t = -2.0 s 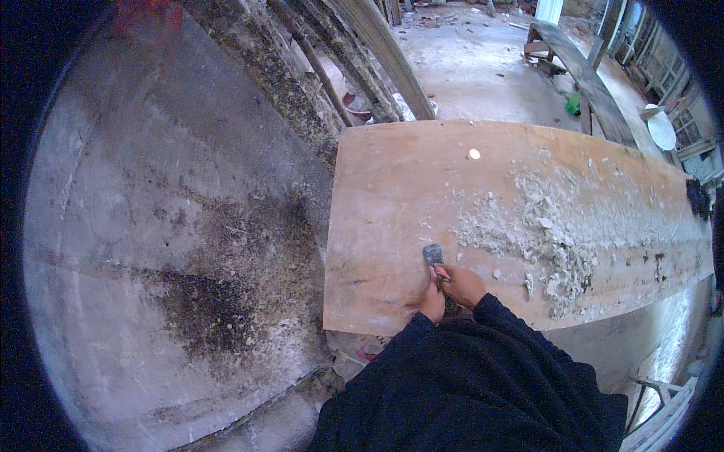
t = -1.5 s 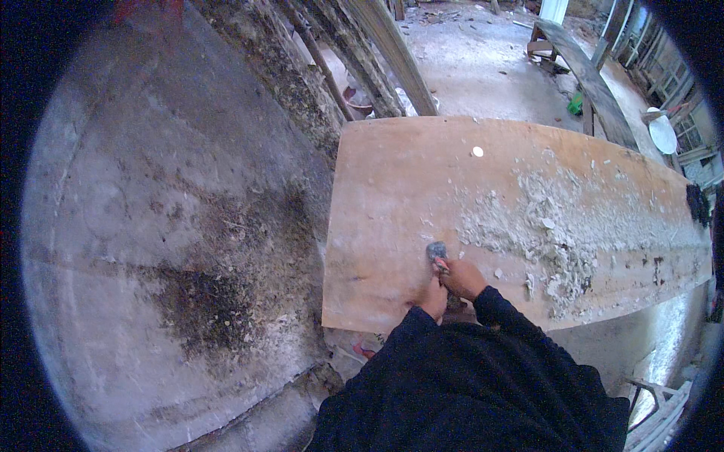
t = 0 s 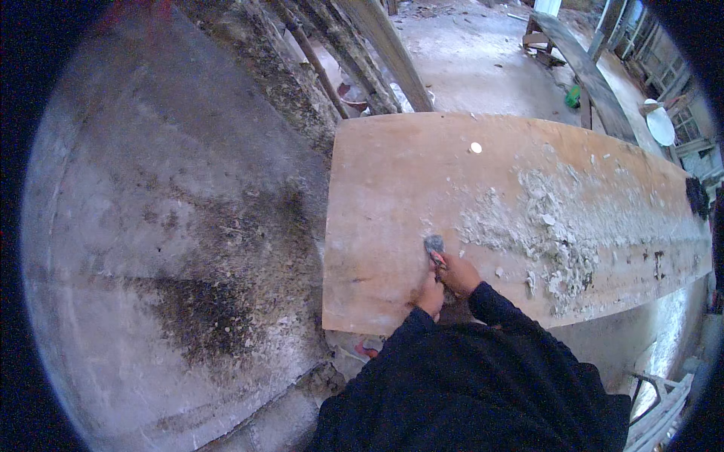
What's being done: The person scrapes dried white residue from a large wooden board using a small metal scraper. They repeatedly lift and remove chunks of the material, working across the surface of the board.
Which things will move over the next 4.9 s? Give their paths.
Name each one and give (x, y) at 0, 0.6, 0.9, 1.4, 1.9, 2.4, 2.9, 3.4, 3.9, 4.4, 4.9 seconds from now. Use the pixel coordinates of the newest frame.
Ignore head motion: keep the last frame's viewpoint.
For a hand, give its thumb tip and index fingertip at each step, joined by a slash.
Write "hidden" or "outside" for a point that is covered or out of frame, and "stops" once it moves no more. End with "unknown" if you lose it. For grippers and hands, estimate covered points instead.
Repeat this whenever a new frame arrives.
small metal scraper: (436, 252) (431, 247) (429, 254) (388, 280) (388, 282) (388, 281) (406, 286) (449, 256) (453, 258) (453, 254) (461, 257)
worn paintbrush: (449, 297) (437, 266) (431, 251) (417, 219) (492, 223) (402, 249) (540, 219) (510, 270) (513, 265) (516, 264) (514, 286)
left hand: (441, 276)/(436, 256) (438, 276)/(437, 259) (425, 283)/(424, 265) (384, 294)/(382, 279) (389, 306)/(378, 286) (382, 308)/(374, 289) (394, 307)/(393, 286) (448, 281)/(449, 261) (453, 278)/(455, 257) stops
right hand: (431, 261)/(436, 256) (431, 260)/(434, 257) (429, 267)/(431, 262) (429, 200)/(428, 210) (495, 216)/(499, 220) (410, 245)/(411, 249) (544, 214)/(545, 219) (519, 274)/(521, 272) (522, 270)/(524, 268) (522, 269)/(524, 267) (463, 277)/(461, 260)

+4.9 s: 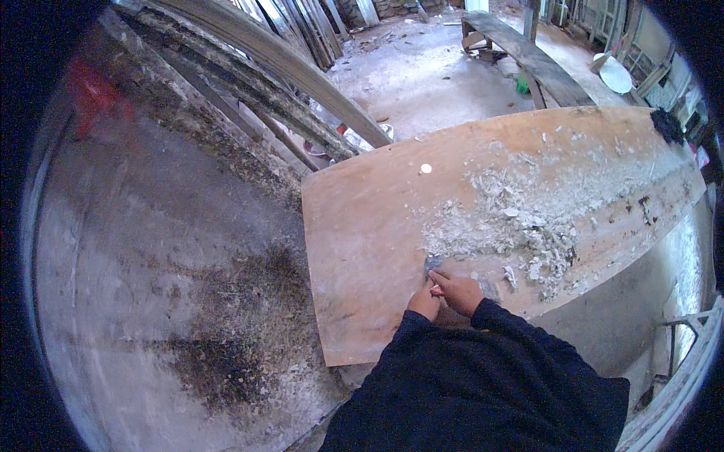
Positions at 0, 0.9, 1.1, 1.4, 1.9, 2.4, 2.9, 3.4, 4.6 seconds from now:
small metal scraper: (434, 273) (432, 272) (436, 281) (435, 272) (438, 278) (452, 280) (454, 276) (453, 280) (459, 267)
left hand: (435, 291)/(433, 276) (436, 300)/(434, 303) (439, 301)/(436, 306) (437, 298)/(435, 299) (441, 303)/(439, 284) (459, 310)/(453, 286) (458, 309)/(457, 292) (472, 301)/(463, 286) (470, 308)/(457, 288)
right hand: (439, 292)/(434, 277) (428, 289)/(432, 280) (430, 292)/(437, 286) (429, 286)/(435, 279) (444, 302)/(442, 284) (455, 307)/(457, 284) (459, 298)/(457, 278) (456, 294)/(454, 281) (465, 288)/(463, 272)

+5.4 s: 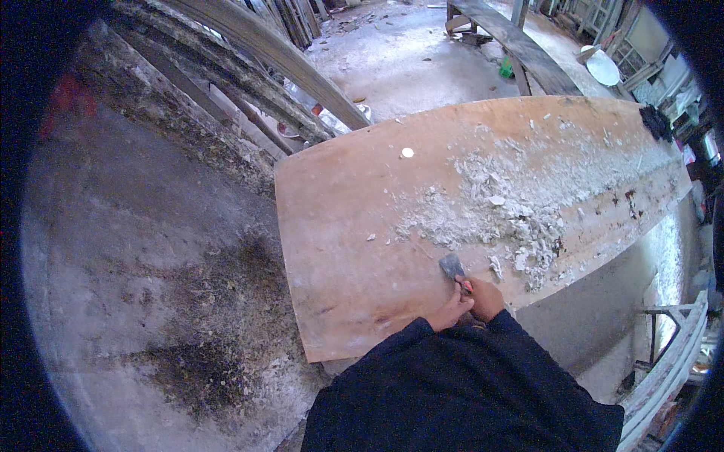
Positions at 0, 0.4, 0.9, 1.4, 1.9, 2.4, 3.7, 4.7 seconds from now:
small metal scraper: (456, 273) (454, 259) (449, 250) (450, 252) (432, 215) (436, 253) (405, 267) (389, 290)
worn paintbrush: hidden hidden hidden hidden hidden hidden (434, 281) (514, 194)
left hand: (467, 292)/(448, 270) (467, 297)/(457, 280) (469, 285)/(448, 262) (475, 298)/(471, 281) (460, 281)/(448, 260) (461, 297)/(461, 282) (423, 279)/(430, 278) (392, 311)/(399, 304)
right hand: (455, 288)/(460, 277) (456, 278)/(457, 263) (451, 267)/(453, 254) (458, 274)/(457, 260) (436, 233)/(437, 225) (444, 273)/(444, 260) (426, 258)/(430, 255) (521, 177)/(525, 185)

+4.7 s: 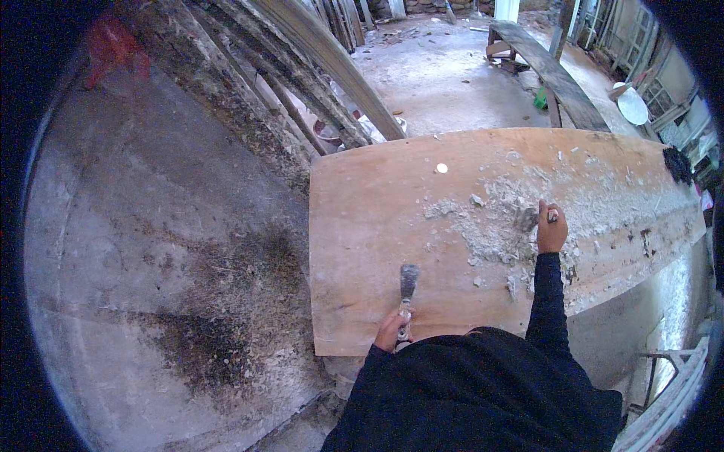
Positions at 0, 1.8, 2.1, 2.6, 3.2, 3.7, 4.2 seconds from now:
small metal scraper: (406, 296) (443, 246) (445, 250) (447, 249) (459, 252) (460, 237) (461, 246)
left hand: (406, 316)/(414, 311) (441, 316)/(437, 295) (442, 315)/(436, 294) (454, 309)/(449, 286) (479, 302)/(470, 253) (482, 286)/(478, 248) (480, 284)/(477, 250)
right hand: (542, 203)/(545, 211) (448, 266)/(446, 250) (451, 273)/(449, 259) (453, 270)/(451, 257) (460, 266)/(467, 267) (468, 260)/(473, 261) (464, 262)/(469, 262)

